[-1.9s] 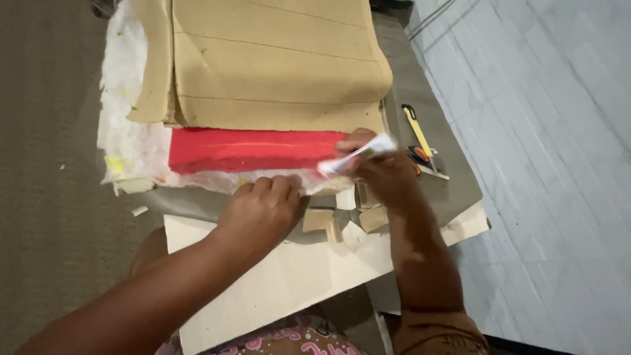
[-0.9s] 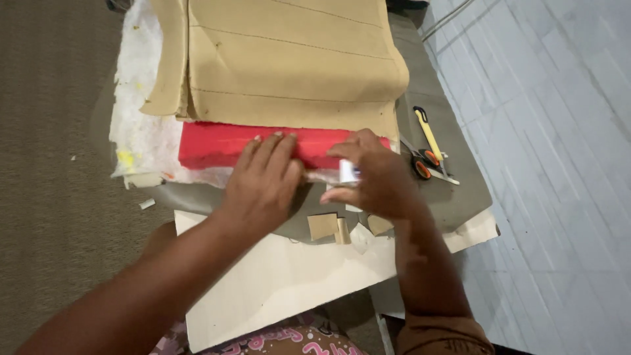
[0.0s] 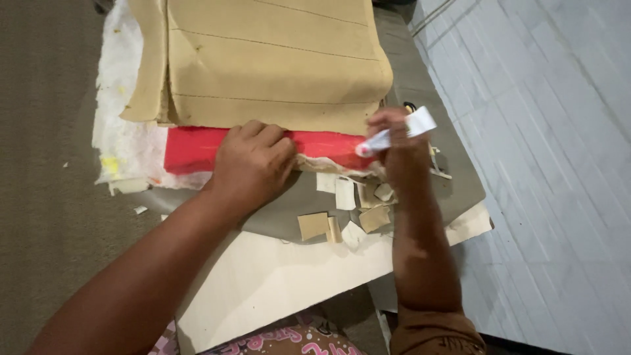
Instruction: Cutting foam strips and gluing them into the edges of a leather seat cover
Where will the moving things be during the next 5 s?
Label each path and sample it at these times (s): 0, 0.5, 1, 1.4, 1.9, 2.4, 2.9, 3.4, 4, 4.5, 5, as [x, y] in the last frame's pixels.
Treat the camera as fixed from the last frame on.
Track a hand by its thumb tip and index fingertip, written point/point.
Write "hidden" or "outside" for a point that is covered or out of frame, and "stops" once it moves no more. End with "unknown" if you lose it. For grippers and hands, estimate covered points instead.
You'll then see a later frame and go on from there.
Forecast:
white glue tube: [396, 132] [363, 138] [358, 152] [337, 142] [370, 135] [418, 134] [417, 139] [369, 166] [384, 138] [384, 129] [422, 131]
red foam strip: [296, 148] [298, 148] [297, 147] [216, 150] [220, 151] [259, 150] [253, 152] [251, 152] [266, 153] [261, 150] [215, 153]
left hand: [294, 152]/[283, 156] [292, 153]/[279, 158] [298, 152]/[280, 153] [311, 153]/[294, 137] [306, 142]/[301, 136] [335, 161]/[336, 148] [327, 157]/[324, 156] [330, 156]/[322, 149] [358, 145]/[352, 143] [354, 143]/[349, 139] [327, 156]/[317, 141]
right hand: [401, 119]/[370, 125] [344, 131]/[343, 135] [338, 165]/[339, 148] [322, 148]/[331, 144] [353, 154]/[361, 150] [414, 115]/[391, 129] [392, 137]/[399, 138] [358, 177]/[364, 160] [365, 145]/[366, 143] [364, 146]/[368, 143] [390, 131]/[392, 133]

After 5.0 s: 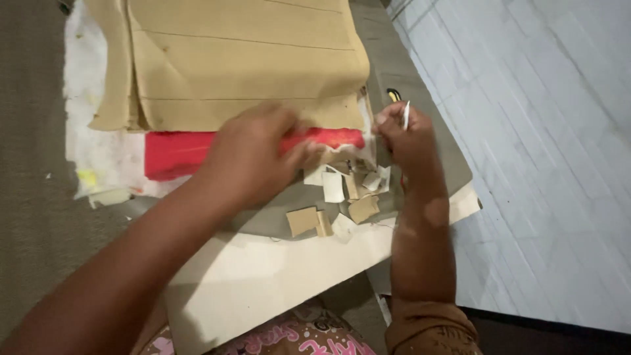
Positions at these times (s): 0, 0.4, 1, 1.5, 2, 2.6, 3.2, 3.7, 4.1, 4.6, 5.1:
white glue tube: [405, 116] [287, 164] [252, 166] [301, 165] [254, 141] [320, 128] [301, 142] [249, 156] [210, 176] [267, 146] [229, 161]
tan leather seat cover: [232, 69] [239, 66] [236, 58] [224, 54] [235, 56] [232, 58] [230, 52] [225, 53] [231, 53] [224, 55] [229, 63]
red foam strip: [197, 154] [258, 147] [258, 147] [250, 147] [231, 140] [262, 146] [251, 142] [199, 146] [199, 146] [205, 150] [187, 144]
left hand: [311, 148]/[300, 134] [238, 195]/[224, 187] [213, 195]/[211, 201] [221, 173]/[212, 170] [226, 159]/[209, 153] [227, 171]/[222, 147] [226, 177]/[217, 146] [191, 178]/[177, 186] [179, 190]/[173, 192] [182, 169]/[174, 177] [192, 159]/[180, 161]
right hand: [373, 119]/[376, 120] [278, 175]/[276, 155] [226, 185]/[230, 173] [256, 169]/[249, 153] [242, 161]/[243, 144] [292, 148]/[293, 127] [288, 154]/[287, 135] [215, 174]/[221, 156] [182, 194]/[179, 182] [234, 165]/[229, 145] [229, 156]/[219, 147]

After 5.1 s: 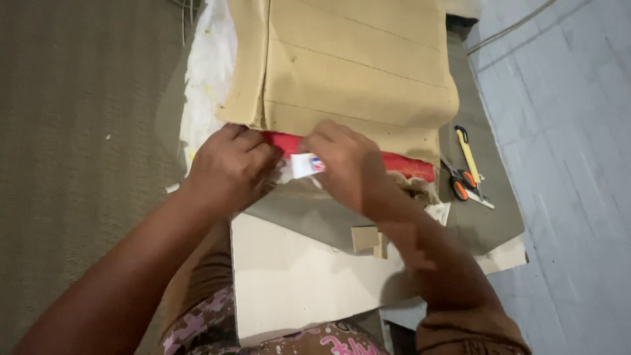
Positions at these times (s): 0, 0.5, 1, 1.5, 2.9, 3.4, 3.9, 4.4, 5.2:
white glue tube: [309, 165] [359, 156] [437, 174] [401, 175] [410, 172] [360, 173] [412, 150] [442, 138] [458, 143]
red foam strip: [290, 145] [338, 154] [363, 154] stops
left hand: [279, 157]/[268, 156] [283, 158]/[278, 152] [361, 190]/[357, 182] [356, 192]/[350, 193] [330, 197]/[318, 185] [310, 198]/[304, 200] [298, 191]/[295, 191] [359, 195]/[355, 184] [323, 146]/[320, 144]
right hand: [309, 160]/[304, 150] [347, 158]/[350, 148] [399, 174]/[403, 167] [373, 180]/[380, 172] [394, 171]/[398, 163] [353, 172]/[360, 162] [395, 148]/[389, 150] [446, 143]/[457, 129] [403, 143]/[419, 121]

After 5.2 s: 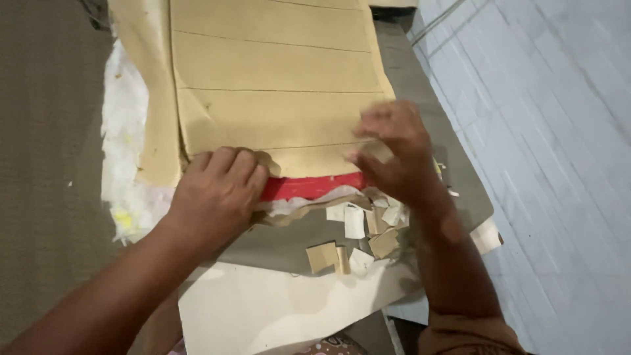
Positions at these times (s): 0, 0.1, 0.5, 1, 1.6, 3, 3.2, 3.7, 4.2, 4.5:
red foam strip: [296, 187] [296, 187] [296, 187] [296, 187] [302, 180] [312, 185] [302, 180] [308, 176] [207, 198] [209, 195]
left hand: [257, 172]/[253, 171] [259, 179]/[255, 171] [286, 140]/[279, 71] [265, 156]/[292, 118] [296, 161]/[297, 149] [295, 174]/[291, 158] [309, 198]/[289, 160] [309, 195]/[293, 158] [299, 172]/[291, 163] [299, 170]/[289, 164]
right hand: [339, 155]/[352, 129] [303, 137]/[312, 91] [282, 138]/[291, 78] [327, 153]/[335, 101] [325, 171]/[330, 169] [304, 205]/[311, 177] [305, 184]/[312, 177] [311, 176]/[316, 174] [317, 171]/[322, 166] [317, 183]/[326, 159]

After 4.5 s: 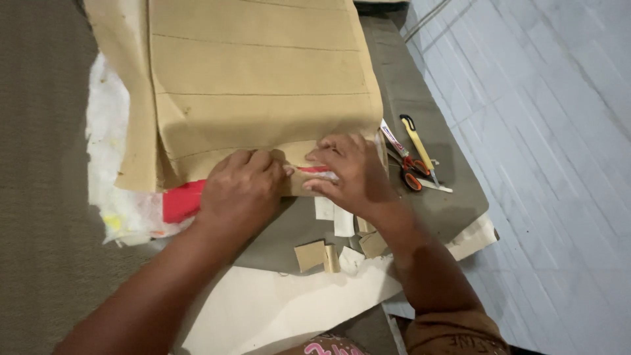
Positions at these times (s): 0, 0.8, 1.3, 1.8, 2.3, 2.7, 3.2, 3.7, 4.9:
red foam strip: [183, 201] [305, 176] [303, 175] [303, 196] [321, 201] [312, 194] [301, 200] [305, 201] [307, 200]
left hand: [284, 171]/[274, 166] [287, 175]/[277, 163] [286, 178]/[278, 167] [308, 212]/[284, 192] [309, 189]/[316, 124] [308, 183]/[315, 150] [310, 232]/[305, 167] [293, 238]/[302, 176] [293, 215]/[298, 188]
right hand: [303, 184]/[312, 160] [340, 156]/[347, 152] [343, 141]/[366, 115] [359, 145]/[371, 134] [376, 123]/[396, 86] [346, 131]/[368, 94] [301, 156]/[307, 109] [304, 231]/[309, 174] [325, 218]/[319, 196]

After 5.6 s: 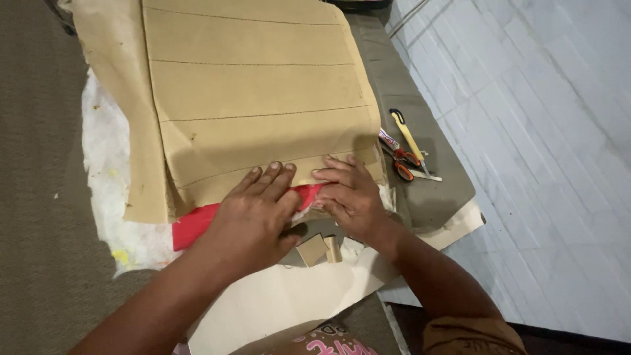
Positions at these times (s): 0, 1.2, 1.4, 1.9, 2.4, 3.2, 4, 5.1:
tan leather seat cover: [243, 115] [246, 110] [247, 112] [245, 113] [241, 113] [263, 94] [259, 96] [258, 96]
red foam strip: [306, 195] [201, 221] [204, 222] [217, 218] [232, 214] [316, 171] [277, 185] [324, 177]
left hand: [296, 239]/[292, 202] [302, 200]/[293, 194] [305, 199]/[296, 191] [315, 192]/[305, 191] [327, 181]/[324, 178] [314, 202]/[314, 178] [266, 213]/[271, 192] [233, 234]/[239, 217]
right hand: [313, 202]/[317, 197] [313, 218]/[320, 188] [325, 199]/[325, 186] [346, 196]/[347, 179] [351, 209]/[350, 178] [364, 154]/[366, 149] [295, 184]/[291, 177] [241, 207]/[241, 203]

